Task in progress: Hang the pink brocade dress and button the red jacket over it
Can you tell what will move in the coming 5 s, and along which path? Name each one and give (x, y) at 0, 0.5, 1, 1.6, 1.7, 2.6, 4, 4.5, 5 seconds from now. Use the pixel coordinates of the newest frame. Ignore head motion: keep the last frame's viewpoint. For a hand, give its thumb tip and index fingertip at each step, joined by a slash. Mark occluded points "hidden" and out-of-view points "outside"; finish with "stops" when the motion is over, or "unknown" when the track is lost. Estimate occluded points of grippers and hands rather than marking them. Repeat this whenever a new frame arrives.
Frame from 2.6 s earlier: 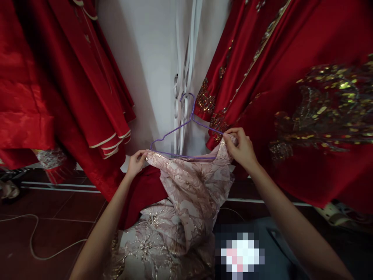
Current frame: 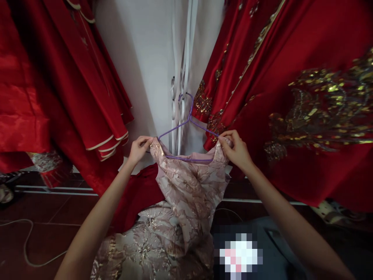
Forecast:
pink brocade dress: (180, 212) (181, 211) (181, 212) (182, 213) (182, 213) (181, 214) (173, 226) stops
red jacket with jeweled buttons: (139, 194) (138, 196) (135, 189) (137, 179) (138, 178) (151, 172) (153, 163) (172, 158) (174, 152)
purple wire hanger: (189, 125) (190, 125) (189, 125) (188, 126) (188, 125) (186, 126) (180, 125) (187, 123) (187, 123)
left hand: (152, 141)/(152, 140) (137, 181)/(135, 175) (137, 161)/(136, 156) (152, 134)/(146, 136) (151, 135)/(146, 136) (167, 132)/(164, 140) (162, 137)/(158, 144) (169, 142)/(167, 149) (164, 147)/(162, 150)
right hand: (220, 139)/(222, 136) (221, 139)/(221, 136) (220, 139)/(221, 137) (220, 139)/(220, 138) (220, 140)/(220, 138) (214, 138)/(220, 145) (237, 146)/(237, 141) (209, 131)/(207, 139) (193, 161)/(198, 160)

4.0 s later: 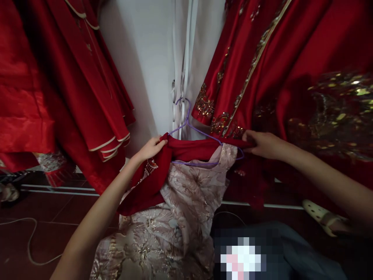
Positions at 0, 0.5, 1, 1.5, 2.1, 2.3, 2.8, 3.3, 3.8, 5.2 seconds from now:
red jacket with jeweled buttons: (159, 167) (180, 163) (183, 158) (188, 165) (189, 164) (190, 164) (190, 164) (190, 164) (190, 163) (189, 173)
left hand: (168, 141)/(164, 147) (175, 146)/(172, 152) (170, 151)/(169, 154) (191, 172)/(187, 164) (190, 173)/(193, 170) (193, 175)/(194, 172) (190, 176)/(192, 172) (193, 173)/(192, 174) (196, 173)/(196, 173) (177, 184)/(177, 180)
right hand: (246, 151)/(246, 145) (217, 135)/(215, 143) (201, 165)/(205, 165) (199, 166)/(198, 162) (196, 170)/(196, 164) (198, 171)/(197, 165) (196, 169)/(195, 164) (197, 169)/(195, 161) (196, 170)/(195, 161) (193, 190)/(194, 187)

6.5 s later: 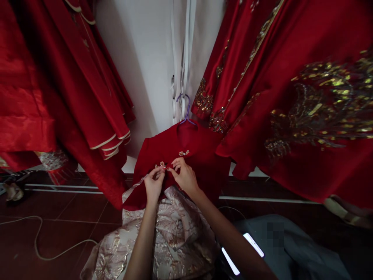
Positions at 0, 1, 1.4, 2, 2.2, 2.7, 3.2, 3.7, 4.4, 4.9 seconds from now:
left hand: (165, 171)/(164, 168) (159, 195)/(158, 187) (165, 184)/(163, 180) (171, 185)/(171, 182) (170, 186)/(170, 183) (171, 189)/(171, 183) (170, 188)/(170, 184) (162, 189)/(162, 185) (172, 189)/(172, 186) (173, 190)/(173, 186)
right hand: (172, 169)/(173, 164) (183, 196)/(184, 188) (186, 189)/(189, 189) (180, 187)/(179, 181) (178, 187)/(176, 181) (176, 185)/(174, 180) (175, 186)/(172, 181) (183, 187)/(182, 187) (178, 188)/(179, 184) (180, 188)/(180, 184)

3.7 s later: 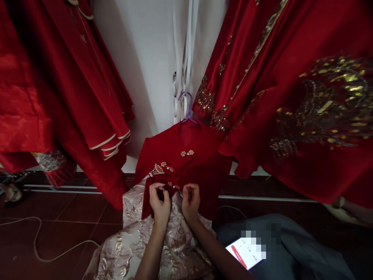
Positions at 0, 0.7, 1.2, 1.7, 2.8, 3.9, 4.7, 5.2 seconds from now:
red jacket with jeweled buttons: (181, 163) (181, 164) (181, 163) (181, 163) (181, 164) (185, 166) (181, 156) (155, 172)
left hand: (163, 190)/(164, 186) (174, 190)/(174, 187) (175, 191)/(175, 187) (176, 192)/(174, 190) (169, 167)/(169, 169) (192, 155)/(190, 153) (156, 144)/(158, 129) (137, 149)/(138, 149)
right hand: (186, 188)/(185, 188) (180, 189)/(181, 184) (182, 189)/(181, 184) (182, 190)/(181, 186) (191, 193)/(189, 188) (191, 193)/(189, 189) (188, 140)/(204, 136) (220, 148)/(228, 152)

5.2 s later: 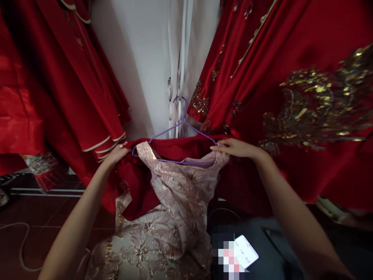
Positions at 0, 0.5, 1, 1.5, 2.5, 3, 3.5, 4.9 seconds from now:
red jacket with jeweled buttons: (146, 175) (135, 198) (135, 198) (135, 198) (135, 198) (135, 198) (135, 198) (131, 196)
left hand: (131, 152)/(133, 152) (140, 166)/(137, 156) (143, 149)/(143, 148) (168, 161)/(170, 159) (188, 176)/(191, 176) (145, 157)/(145, 162) (139, 159)/(140, 156) (136, 160)/(138, 159)
right hand: (212, 151)/(220, 155) (218, 145)/(217, 145) (231, 146)/(228, 141) (213, 176)/(208, 170) (230, 142)/(223, 136) (218, 137)/(219, 133) (217, 137)/(219, 132) (215, 139)/(217, 132)

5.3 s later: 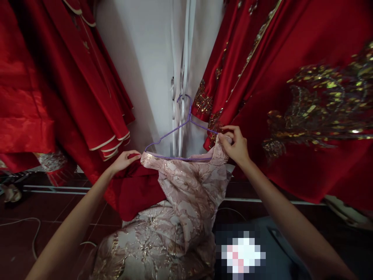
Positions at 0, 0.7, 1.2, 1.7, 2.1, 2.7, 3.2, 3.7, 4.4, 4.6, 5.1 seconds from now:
red jacket with jeweled buttons: (137, 191) (138, 187) (135, 183) (137, 174) (152, 170) (158, 174) (156, 170) (160, 166) (175, 165) (174, 164) (178, 162)
left hand: (142, 157)/(142, 157) (146, 148)/(146, 149) (142, 143)/(142, 145) (148, 129)/(146, 129) (167, 123)/(168, 127) (166, 138)/(165, 140) (163, 141)/(163, 143) (164, 144)/(162, 143) (164, 149)/(164, 144) (162, 151)/(160, 148) (181, 164)/(182, 155)
right hand: (221, 136)/(223, 129) (220, 134)/(223, 126) (216, 137)/(217, 131) (223, 139)/(228, 130) (219, 140)/(221, 132) (190, 150)/(189, 149) (192, 138)/(193, 134) (239, 139)/(243, 136) (185, 155)/(190, 160) (197, 153)/(201, 148) (186, 161)/(187, 156)

